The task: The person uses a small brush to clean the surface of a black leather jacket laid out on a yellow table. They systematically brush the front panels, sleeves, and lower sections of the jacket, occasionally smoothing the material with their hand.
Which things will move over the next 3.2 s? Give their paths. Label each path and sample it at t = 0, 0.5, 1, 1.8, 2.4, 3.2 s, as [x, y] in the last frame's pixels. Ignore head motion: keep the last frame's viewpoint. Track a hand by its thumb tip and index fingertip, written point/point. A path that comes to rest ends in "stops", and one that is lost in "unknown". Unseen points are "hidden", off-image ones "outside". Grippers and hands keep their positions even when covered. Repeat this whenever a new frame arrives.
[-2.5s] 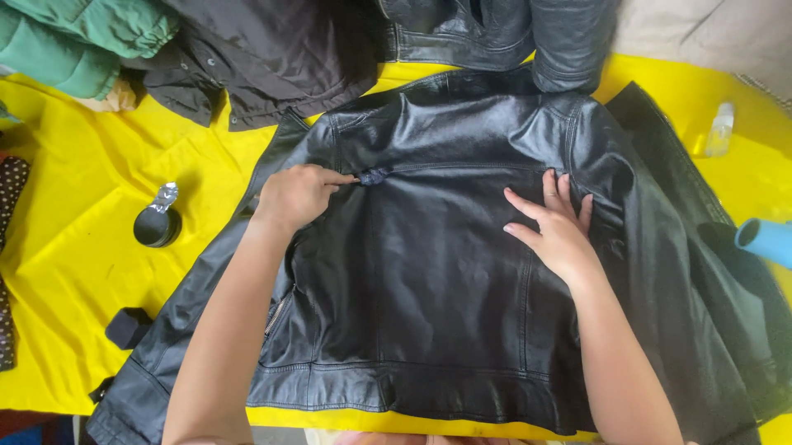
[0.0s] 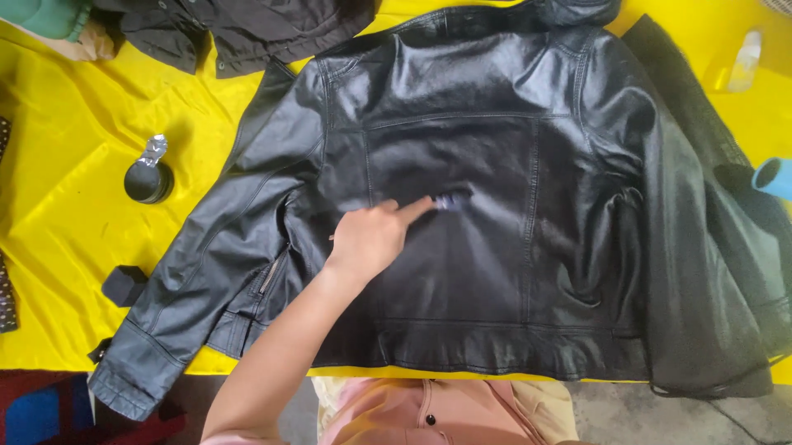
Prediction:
small brush with dark bristles: [438, 203] [461, 229] [503, 273] [511, 200] [379, 256] [375, 348]
left hand: [400, 227]/[434, 209] [422, 240]/[452, 225] [455, 268]/[496, 261] [458, 209]/[498, 197] [345, 300]/[369, 271] [353, 399]/[359, 363]

